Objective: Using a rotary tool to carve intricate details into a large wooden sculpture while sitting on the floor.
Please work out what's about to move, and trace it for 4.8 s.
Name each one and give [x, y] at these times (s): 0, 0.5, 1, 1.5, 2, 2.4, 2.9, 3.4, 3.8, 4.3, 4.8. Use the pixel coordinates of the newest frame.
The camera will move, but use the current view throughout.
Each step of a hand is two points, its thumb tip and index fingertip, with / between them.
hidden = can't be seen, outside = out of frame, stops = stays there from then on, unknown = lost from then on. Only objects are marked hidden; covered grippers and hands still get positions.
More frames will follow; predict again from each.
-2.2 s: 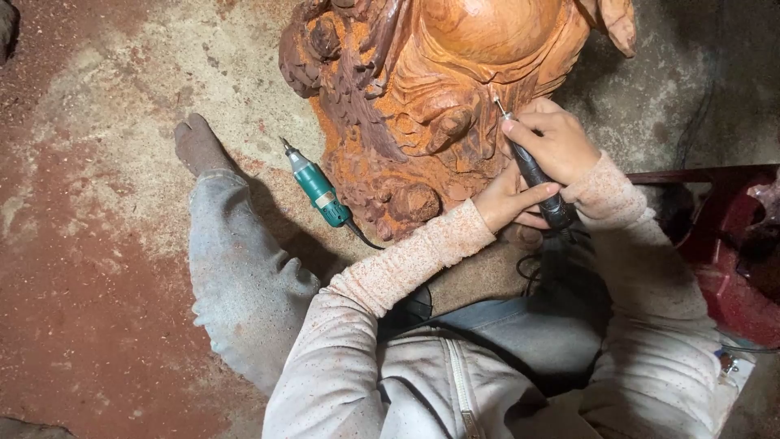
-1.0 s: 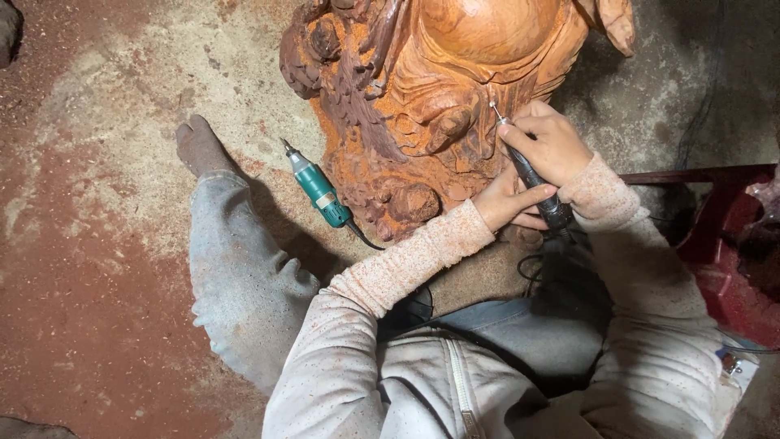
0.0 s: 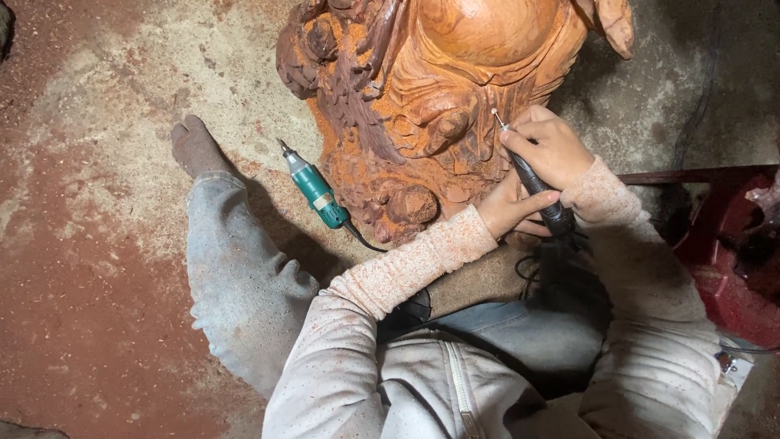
black rotary carving tool: [534, 183] [536, 190] [536, 197] [538, 196] [538, 193] [533, 176] [532, 170] [528, 168] [532, 167] [514, 172] [520, 174]
left hand: [552, 188]/[542, 165] [558, 198]/[546, 174] [560, 199]/[549, 178] [561, 201]/[549, 180] [561, 199]/[550, 177] [556, 186]/[545, 163] [552, 177]/[542, 158] [550, 176]/[542, 153] [550, 181]/[533, 142] [521, 174]/[516, 156] [534, 178]/[524, 150]
right hand: [503, 133]/[512, 149] [501, 145]/[512, 159] [501, 153]/[511, 163] [501, 155]/[514, 164] [499, 150]/[512, 163] [502, 130]/[512, 147] [497, 119]/[512, 141] [496, 119]/[512, 141] [505, 121]/[519, 137] [502, 121]/[516, 139] [499, 123]/[517, 140]

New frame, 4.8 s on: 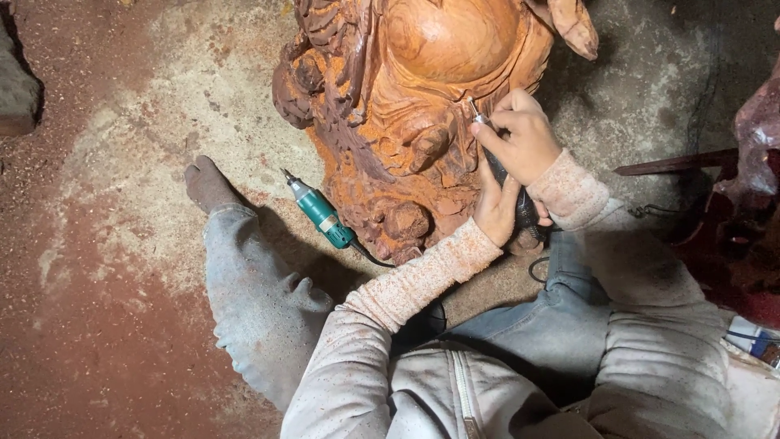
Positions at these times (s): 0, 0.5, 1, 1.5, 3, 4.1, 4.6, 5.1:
left hand: [516, 179]/[505, 152] [519, 175]/[505, 147] [518, 176]/[499, 147] [513, 174]/[489, 144] [519, 174]/[507, 153] [516, 173]/[504, 153] [516, 172]/[503, 146] [524, 174]/[495, 136]

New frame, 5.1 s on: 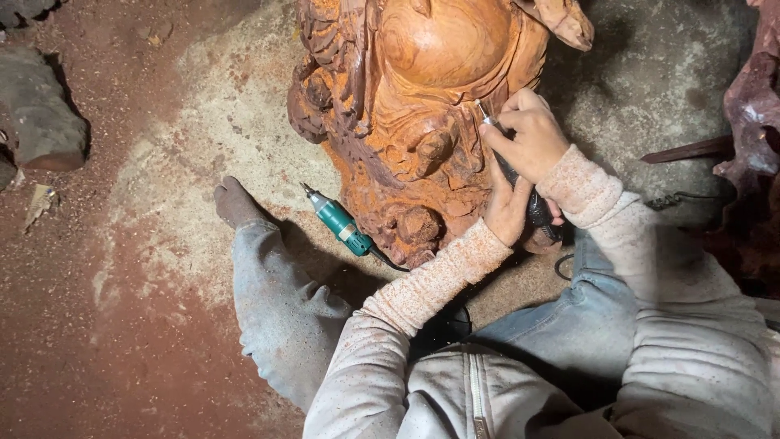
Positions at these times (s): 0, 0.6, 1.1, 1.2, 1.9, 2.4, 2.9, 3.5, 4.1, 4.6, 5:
black rotary carving tool: [516, 177] [516, 174] [520, 175] [528, 174] [569, 199] [530, 175] [529, 174] [528, 175] [532, 179] [536, 184] [536, 185]
left hand: [532, 174]/[502, 137] [527, 170]/[511, 142] [534, 168]/[514, 140] [546, 177]/[523, 144] [578, 198]/[575, 182] [537, 173]/[524, 155] [551, 176]/[528, 156] [543, 176]/[526, 155] [552, 183]/[532, 160] [562, 183]/[534, 160] [569, 181]/[543, 162]
right hand: [486, 130]/[508, 141] [482, 127]/[502, 138] [483, 129]/[500, 139] [493, 133]/[509, 142] [537, 157]/[549, 177] [483, 131]/[510, 139] [483, 137]/[509, 143] [487, 133]/[511, 143] [487, 140]/[514, 146] [488, 146]/[516, 151] [488, 147]/[516, 152]

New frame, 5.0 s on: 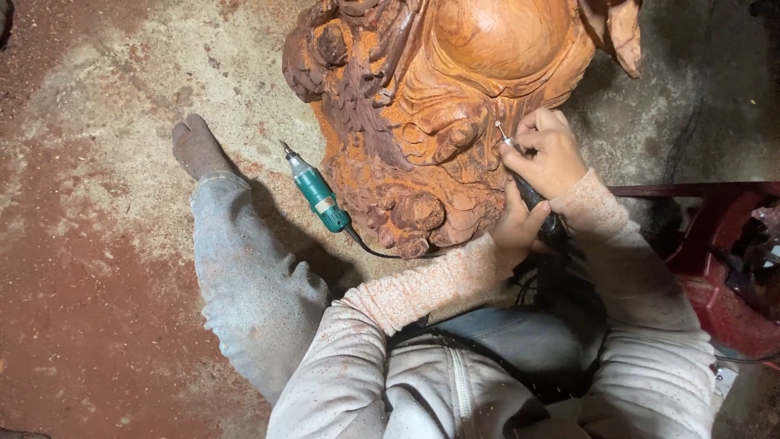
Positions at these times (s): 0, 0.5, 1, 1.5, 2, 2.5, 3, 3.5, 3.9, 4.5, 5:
left hand: [560, 199]/[537, 177] [561, 206]/[533, 176] [559, 207]/[536, 183] [556, 203]/[533, 180] [553, 208]/[528, 177] [550, 204]/[532, 176] [542, 196]/[528, 170] [548, 197]/[535, 173] [544, 205]/[531, 189] stops
right hand: [501, 149]/[525, 160] [502, 153]/[526, 162] [501, 156]/[528, 166] [501, 154]/[528, 166] [499, 154]/[528, 165] [503, 152]/[529, 164] [509, 136]/[529, 153] [511, 138]/[529, 153] [507, 156]/[524, 172] [504, 160]/[525, 172] [502, 161]/[525, 173]

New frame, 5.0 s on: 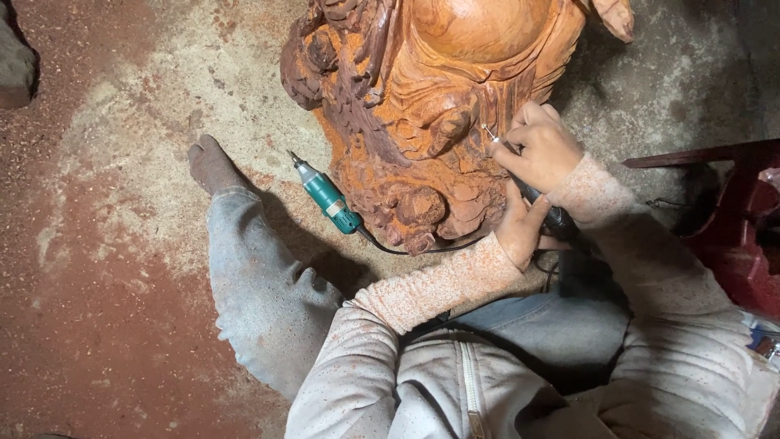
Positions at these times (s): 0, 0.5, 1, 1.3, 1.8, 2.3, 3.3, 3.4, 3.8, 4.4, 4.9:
black rotary carving tool: [531, 193] [531, 189] [531, 193] [530, 194] [533, 194] [526, 187] [513, 172] stops
left hand: [543, 193]/[533, 174] [543, 192]/[529, 174] [554, 194]/[535, 175] [545, 191]/[531, 176] [548, 193]/[533, 176] [534, 189]/[528, 168] [513, 175]/[516, 161] [513, 175]/[515, 160] [513, 171]/[516, 156] [510, 168]/[511, 151] [513, 168]/[516, 156]
right hand: [494, 148]/[520, 158] [495, 142]/[520, 154] [493, 147]/[519, 158] [493, 150]/[519, 158] [497, 148]/[523, 158] [507, 141]/[520, 158] [499, 123]/[512, 138] [497, 123]/[510, 138] [497, 119]/[509, 135] stops

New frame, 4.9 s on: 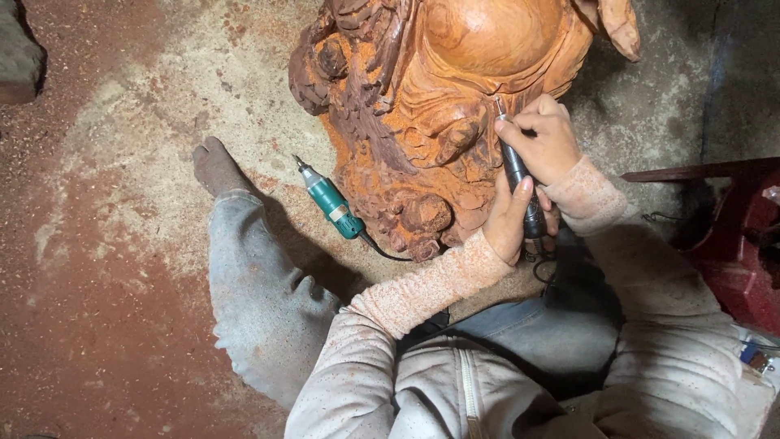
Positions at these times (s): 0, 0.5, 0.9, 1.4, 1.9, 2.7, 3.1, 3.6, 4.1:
black rotary carving tool: [518, 177] [520, 177] [524, 186] [523, 183] [521, 181] [520, 182] [531, 195] [537, 196] [536, 212]
left hand: [519, 177]/[522, 165] [522, 178]/[525, 165] [526, 189]/[529, 178] [523, 186]/[526, 177] [522, 184]/[525, 173] [524, 186]/[524, 173] [543, 205]/[535, 190] [543, 205]/[543, 191] [552, 211]/[553, 206]
right hand: [500, 127]/[513, 142] [501, 127]/[514, 144] [503, 135]/[515, 149] [501, 134]/[514, 149] [501, 130]/[514, 147] [502, 132]/[512, 147] [514, 146]/[529, 162] [520, 147]/[537, 163] [511, 164]/[533, 177]

